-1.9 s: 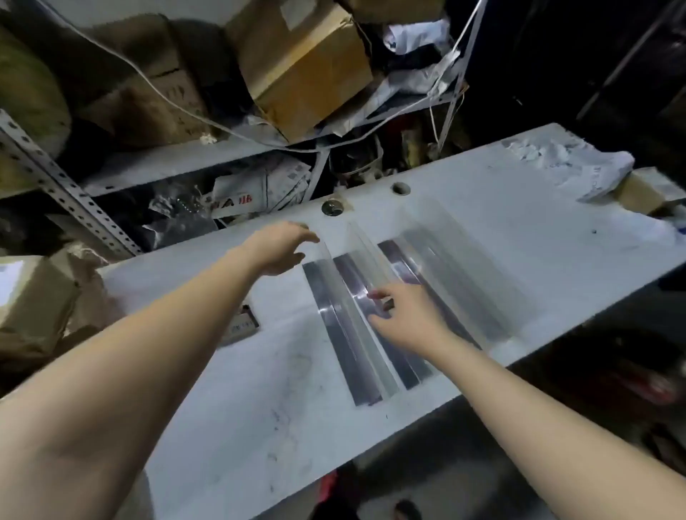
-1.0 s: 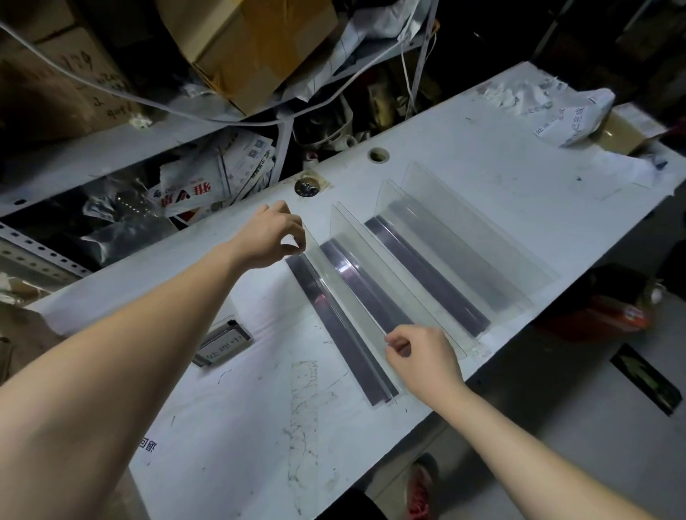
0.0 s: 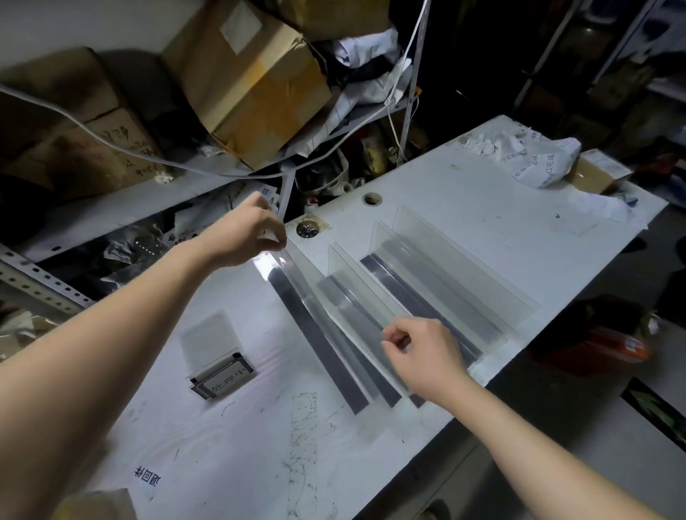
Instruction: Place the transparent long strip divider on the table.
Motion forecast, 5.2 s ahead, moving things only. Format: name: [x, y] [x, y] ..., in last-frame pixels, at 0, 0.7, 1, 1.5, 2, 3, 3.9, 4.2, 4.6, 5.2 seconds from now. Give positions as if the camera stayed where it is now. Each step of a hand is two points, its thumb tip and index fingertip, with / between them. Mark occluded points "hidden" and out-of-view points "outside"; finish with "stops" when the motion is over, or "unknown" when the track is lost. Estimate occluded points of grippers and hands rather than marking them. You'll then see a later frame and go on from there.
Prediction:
transparent divider with dark strip: [327, 327] [494, 268] [563, 228] [590, 174] [579, 185] [532, 197] stops
left hand: [282, 251]/[282, 248] [380, 140]/[386, 135] [447, 109]/[449, 101] [514, 99]/[516, 96] [518, 127]/[518, 127] [491, 143]/[491, 141] [487, 142]/[487, 140] [487, 144]/[488, 140] [488, 144]/[488, 135] [503, 141]/[495, 120]
right hand: [387, 341]/[382, 342] [562, 277]/[554, 273] [642, 241]/[632, 235] [655, 191]/[662, 186] [634, 201]/[634, 198] [588, 211]/[590, 209] [590, 212]/[588, 209] [590, 211]/[588, 208] [592, 208]/[590, 207] [598, 196]/[594, 181]

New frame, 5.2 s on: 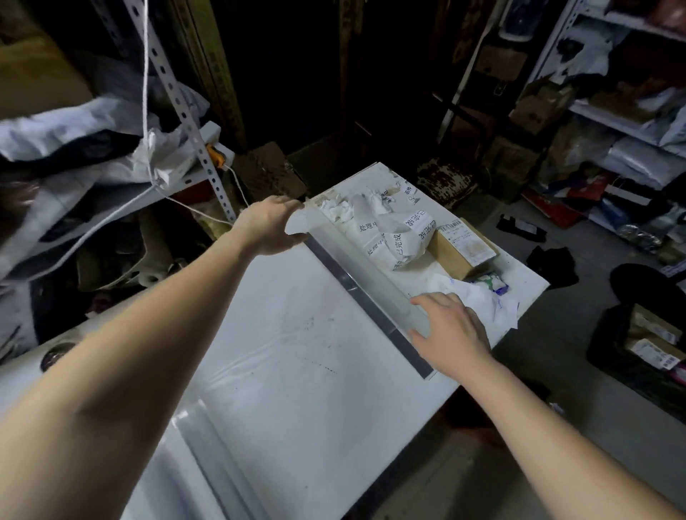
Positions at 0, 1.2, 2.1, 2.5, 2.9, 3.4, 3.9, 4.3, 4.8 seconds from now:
transparent divider with dark strip: [209, 466] [209, 466] [198, 460] [200, 462] [201, 460] [238, 430] [279, 394] [273, 377] [265, 376]
left hand: [304, 234]/[300, 203] [105, 397]/[111, 367] [148, 363]/[156, 352] [140, 371]/[144, 361] [138, 373]/[138, 373] [162, 334]/[162, 337] [202, 299]/[201, 299] [214, 277]/[213, 276] [213, 271]/[213, 271]
right hand: [410, 323]/[412, 296] [225, 476]/[230, 432] [247, 486]/[242, 491] [251, 493]/[252, 478] [256, 501]/[252, 496] [308, 478]/[301, 480] [352, 447]/[350, 442] [334, 437]/[331, 433] [327, 439]/[321, 438]

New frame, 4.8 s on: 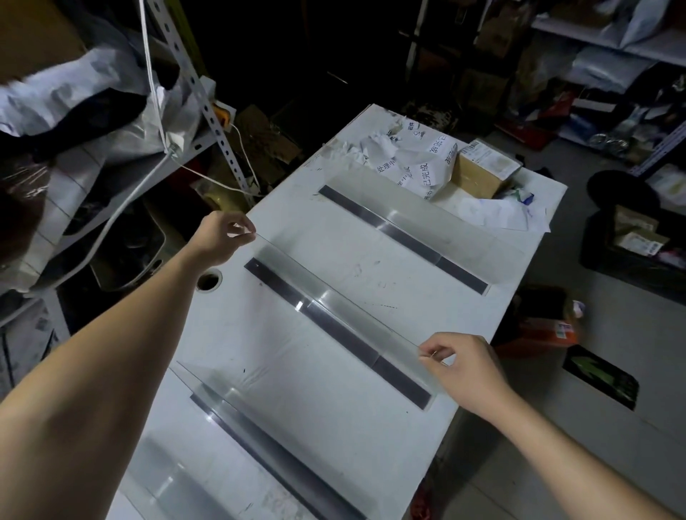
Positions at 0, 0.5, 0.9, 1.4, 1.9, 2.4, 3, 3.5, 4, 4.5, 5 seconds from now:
transparent divider with dark strip: [277, 452] [277, 452] [277, 452] [277, 452] [277, 452] [281, 454] [265, 443] [261, 440] [251, 445] [248, 452] [242, 460]
left hand: [253, 236]/[253, 236] [261, 235]/[262, 230] [258, 239]/[257, 217] [193, 293]/[186, 270] [165, 435]/[175, 400] [181, 414]/[184, 404] [148, 357]/[150, 358] [150, 334]/[155, 333] [144, 340]/[146, 337] [150, 343]/[153, 327] [133, 355]/[132, 323]
right hand: [424, 361]/[420, 361] [428, 361]/[423, 361] [421, 362]/[421, 349] [375, 389]/[367, 363] [331, 505]/[325, 469] [344, 487]/[336, 466] [355, 510]/[348, 494] [355, 517]/[345, 514] [344, 518]/[335, 511] outside/[334, 514] outside/[332, 507]

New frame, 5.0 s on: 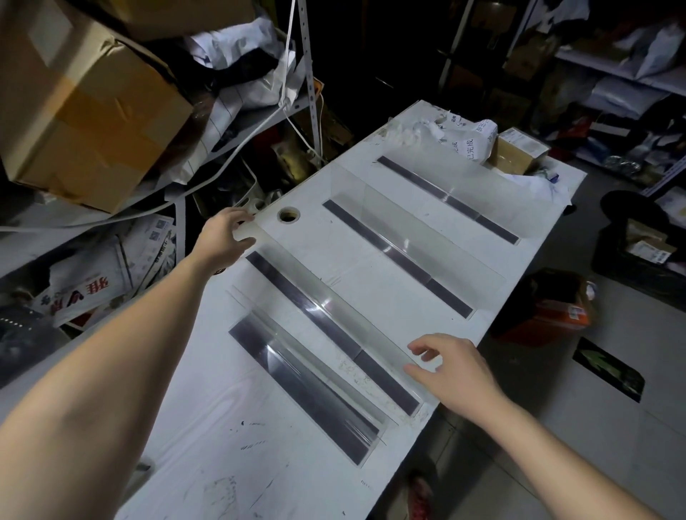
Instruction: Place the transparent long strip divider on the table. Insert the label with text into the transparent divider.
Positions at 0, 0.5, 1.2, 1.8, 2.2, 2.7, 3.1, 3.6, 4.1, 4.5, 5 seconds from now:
transparent divider with dark strip: [307, 383] [307, 383] [288, 396] [227, 429] [222, 425] [204, 430] [199, 434] [162, 477] stops
left hand: [252, 243]/[252, 221] [223, 313]/[240, 301] [193, 333]/[200, 335] [135, 319]/[145, 314] [154, 299]/[163, 294] [157, 299]/[160, 297] [166, 291]/[169, 289] [164, 297]/[164, 277] [86, 384]/[86, 360] outside outside/[49, 507]
right hand: [404, 364]/[409, 346] [365, 398]/[361, 378] [364, 414]/[358, 396] [320, 478]/[307, 468] [318, 483]/[306, 472] [312, 477]/[302, 470] [313, 477]/[303, 469] [302, 485]/[304, 464] [270, 485]/[275, 441] [149, 511]/[131, 498] [96, 455]/[89, 444]

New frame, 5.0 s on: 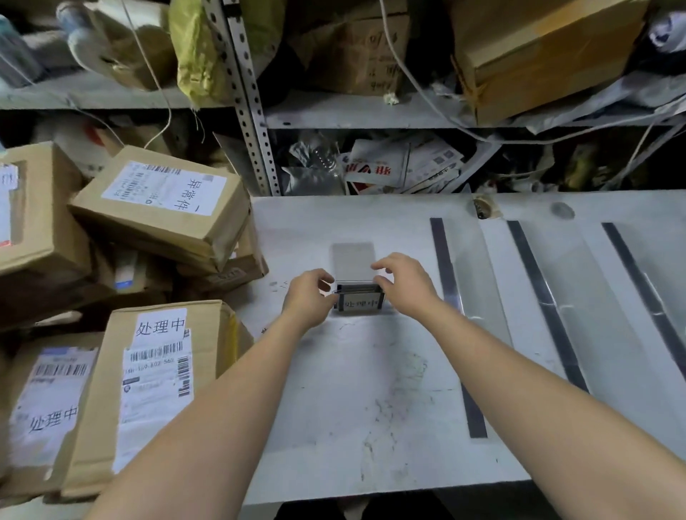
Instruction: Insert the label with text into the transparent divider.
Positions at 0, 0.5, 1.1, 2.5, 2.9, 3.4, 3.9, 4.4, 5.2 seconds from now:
label holder reading 待处理: hidden hidden [384, 259] [411, 274] [395, 280] [402, 269] [396, 281] [388, 296] [392, 299]
label holder reading 异常件: hidden hidden hidden hidden hidden [329, 256] [327, 243] [340, 239] [471, 234]
label holder stack reading 处理中: [359, 299] [360, 298] [359, 297] [351, 302] [318, 305] stops
left hand: [336, 295]/[331, 282] [337, 298]/[333, 281] [332, 279]/[341, 276] [334, 285]/[341, 288] [300, 290]/[297, 294] [308, 243]/[310, 245] [306, 232]/[309, 236] [319, 227]/[322, 231] [460, 215]/[451, 209]
right hand: [379, 275]/[373, 266] [375, 277]/[372, 281] [404, 242]/[397, 244] [432, 261]/[425, 263] [416, 265]/[410, 268] [424, 252]/[417, 254] [415, 266]/[409, 269] [407, 285]/[402, 287] [586, 297]/[589, 262]

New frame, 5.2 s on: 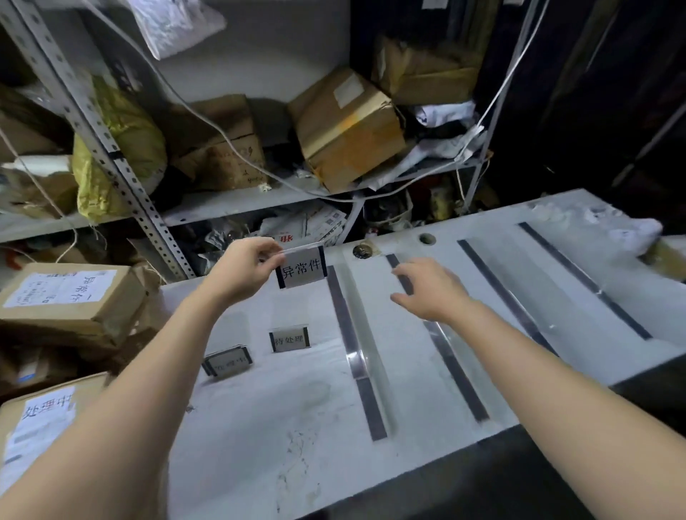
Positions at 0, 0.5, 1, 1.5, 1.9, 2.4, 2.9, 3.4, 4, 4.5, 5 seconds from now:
label holder reading 异常件: [301, 267] [471, 248] [570, 210] [560, 240] [535, 254] [531, 255] [531, 255] [531, 255] hidden hidden hidden
left hand: [282, 256]/[281, 254] [458, 235]/[454, 235] [562, 197]/[556, 198] [553, 228]/[550, 231] [529, 246]/[526, 246] [532, 225]/[515, 213] [483, 253]/[453, 235] [305, 365]/[275, 353] [203, 372]/[192, 357] [192, 363]/[204, 355] [192, 355]/[205, 351]
right hand: [391, 292]/[394, 268] [579, 300]/[572, 269] [642, 259]/[634, 237] [662, 249]/[648, 234] [647, 250]/[630, 237] [615, 234]/[597, 219] [549, 240]/[528, 218] [400, 325]/[379, 298] [263, 344]/[253, 324] [252, 348]/[243, 346] [249, 341]/[243, 339]

